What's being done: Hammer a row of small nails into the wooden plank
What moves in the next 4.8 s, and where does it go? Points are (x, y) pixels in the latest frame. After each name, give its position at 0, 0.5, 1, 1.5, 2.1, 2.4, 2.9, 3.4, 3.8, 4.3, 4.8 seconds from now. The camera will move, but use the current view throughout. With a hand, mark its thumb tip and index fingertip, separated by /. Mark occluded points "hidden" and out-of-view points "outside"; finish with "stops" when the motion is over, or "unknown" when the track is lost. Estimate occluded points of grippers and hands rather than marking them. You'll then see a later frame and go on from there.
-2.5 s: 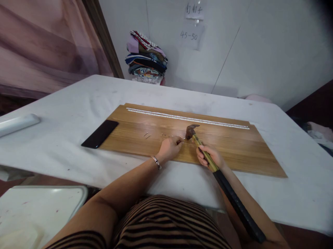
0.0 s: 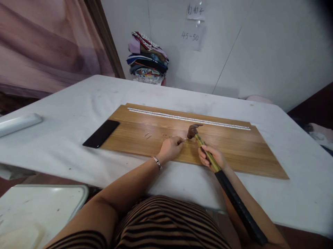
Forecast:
left hand: (182, 143)/(185, 143) (182, 143)/(184, 143) (183, 144)/(184, 144) (183, 148)/(184, 149) (185, 150)/(185, 152) (185, 151)/(185, 152) (186, 151)/(186, 151) (185, 151)/(186, 152) (185, 150)/(185, 151) (171, 139)/(173, 140) (148, 137)/(150, 138)
right hand: (202, 146)/(197, 143) (201, 146)/(199, 146) (207, 144)/(204, 142) (201, 147)/(198, 146) (199, 149)/(193, 146) (200, 149)/(199, 150) (201, 149)/(201, 151) (201, 148)/(200, 151) (202, 147)/(197, 146) (202, 148)/(201, 150) (200, 148)/(198, 148)

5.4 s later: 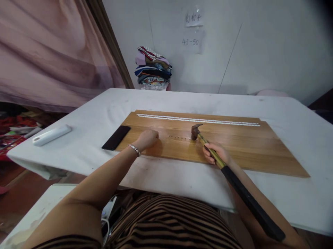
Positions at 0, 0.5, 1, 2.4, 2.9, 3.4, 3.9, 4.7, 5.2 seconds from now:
small metal nail: hidden (160, 141) (178, 138) (196, 137) stops
left hand: (155, 138)/(157, 139) (157, 143)/(158, 144) (179, 142)/(180, 142) (197, 140)/(197, 139) (190, 152)/(190, 153) stops
right hand: (204, 145)/(203, 145) (210, 142)/(207, 141) (209, 141)/(207, 141) (210, 141)/(207, 141) (207, 143)/(205, 143) stops

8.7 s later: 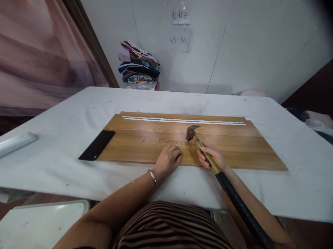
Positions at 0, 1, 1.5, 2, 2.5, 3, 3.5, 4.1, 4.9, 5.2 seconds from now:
left hand: (181, 155)/(182, 157) (182, 155)/(182, 157) (182, 155)/(183, 157) (183, 156)/(183, 157) (183, 156)/(182, 157) (182, 156)/(182, 157) (182, 155)/(182, 156) (182, 155)/(182, 157) (152, 137)/(152, 136) (142, 141)/(143, 142)

